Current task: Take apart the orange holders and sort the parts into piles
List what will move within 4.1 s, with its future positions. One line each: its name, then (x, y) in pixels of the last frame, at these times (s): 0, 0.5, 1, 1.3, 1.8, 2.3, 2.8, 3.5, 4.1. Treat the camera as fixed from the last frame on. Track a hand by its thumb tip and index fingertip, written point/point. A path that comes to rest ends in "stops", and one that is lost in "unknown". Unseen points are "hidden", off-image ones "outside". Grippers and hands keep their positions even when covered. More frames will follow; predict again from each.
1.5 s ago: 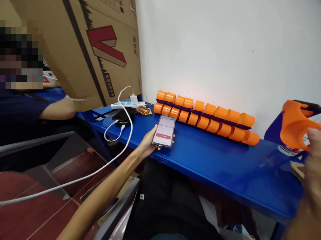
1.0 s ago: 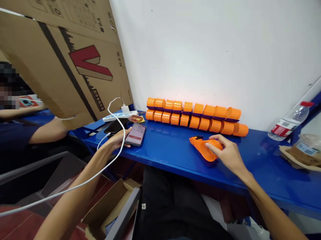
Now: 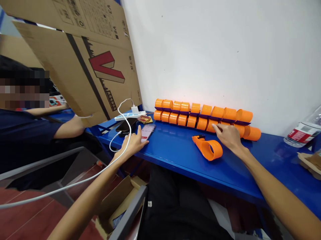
orange tape holder: (209, 148) (209, 148) (206, 147) (203, 146) (204, 142) (203, 135) (209, 139) stops
purple plastic plate: hidden hidden hidden hidden (205, 133) (209, 127) (212, 132) stops
left hand: (147, 141)/(139, 127) (183, 148)/(183, 142) (200, 142)/(196, 146) (196, 135)/(198, 139) (205, 122)/(206, 127) (204, 114)/(208, 117) (213, 122)/(211, 121) (214, 124)/(211, 123) (211, 121)/(208, 124)
right hand: (212, 124)/(215, 133) (205, 129)/(209, 140) (200, 139)/(208, 145) (200, 137)/(205, 141) (205, 130)/(210, 132) (212, 127)/(215, 131) (214, 128)/(214, 134) (214, 130)/(214, 136) (212, 128)/(210, 134)

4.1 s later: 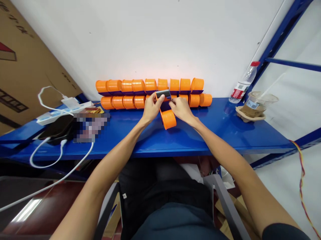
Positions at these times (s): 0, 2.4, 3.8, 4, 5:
orange tape holder: (167, 113) (160, 103) (223, 100) stops
purple plastic plate: (166, 105) (188, 125) stops
left hand: (164, 94)/(164, 98) (141, 84)/(150, 93) (146, 90)/(151, 92) stops
right hand: (170, 102)/(169, 109) (173, 95)/(172, 96) (221, 98)/(227, 97) (222, 98)/(226, 98) (228, 98)/(230, 97)

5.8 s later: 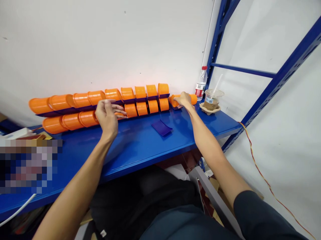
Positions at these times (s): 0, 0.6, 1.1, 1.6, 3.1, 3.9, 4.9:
orange tape holder: (175, 101) (161, 69) (122, 113) (136, 121) (122, 113) (125, 116) (132, 94)
purple plastic plate: hidden (157, 64) (122, 102) (134, 112) (164, 121) (163, 129) (162, 125)
left hand: (106, 100)/(113, 102) (117, 96)/(123, 103) (104, 94)/(120, 97) (124, 101)/(130, 104) (103, 97)/(121, 102) (110, 96)/(127, 103) (102, 97)/(110, 99)
right hand: (174, 99)/(177, 102) (158, 85)/(165, 72) (129, 113)/(131, 115) (140, 107)/(140, 112) (162, 112)/(161, 114) (153, 131)/(158, 125) (142, 104)/(140, 97)

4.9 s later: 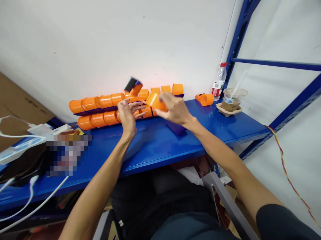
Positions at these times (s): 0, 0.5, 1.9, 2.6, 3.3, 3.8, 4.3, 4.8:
orange tape holder: (149, 97) (198, 97) (195, 101) stops
orange tape holder: (178, 89) (178, 89) (177, 89) (152, 82) (143, 116) (153, 121) (149, 120) (139, 113)
purple plastic plate: (179, 96) (179, 96) (177, 96) (150, 97) (149, 111) (149, 113) (155, 111) (177, 121)
left hand: (123, 99)/(129, 101) (129, 98)/(133, 103) (132, 99)/(135, 103) (125, 96)/(137, 100) (131, 97)/(142, 100) (143, 103)/(145, 106) (132, 100)/(145, 102) (123, 97)/(136, 100)
right hand: (157, 106)/(156, 99) (196, 91)/(202, 90) (175, 85)/(182, 83) (152, 93)/(158, 88) (148, 98)/(152, 105) (155, 108)/(156, 115) (155, 109)/(157, 115) (174, 111)/(173, 110)

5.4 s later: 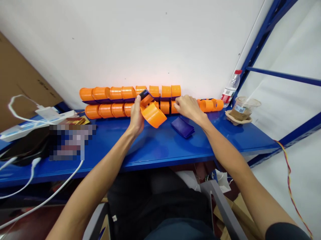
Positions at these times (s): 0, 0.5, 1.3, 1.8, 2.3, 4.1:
orange tape holder: (152, 111) (171, 81) (216, 89) (215, 93) stops
orange tape holder: (188, 106) (188, 106) (188, 106) (188, 106) (188, 106) (152, 110)
right hand: (176, 104)/(177, 108) (172, 95)/(174, 89) (220, 83)/(224, 81) (217, 87)/(221, 85) (220, 80)/(225, 80) (153, 125)/(160, 122)

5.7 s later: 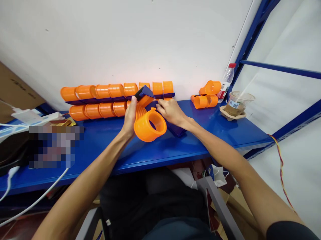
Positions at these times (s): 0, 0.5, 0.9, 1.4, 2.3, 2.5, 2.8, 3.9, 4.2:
orange tape holder: (148, 120) (138, 111) (141, 112) (144, 114) (197, 91) (192, 98) (190, 103) stops
purple plastic plate: (153, 106) (176, 119) (178, 129) (186, 130) (182, 123) stops
right hand: (157, 104)/(156, 109) (174, 108)/(174, 110) (167, 120)/(170, 118) (172, 124)/(176, 122) (195, 84)/(199, 80) (193, 94)/(195, 92) (190, 97)/(193, 97) (195, 106)/(190, 99) (195, 105)/(190, 99)

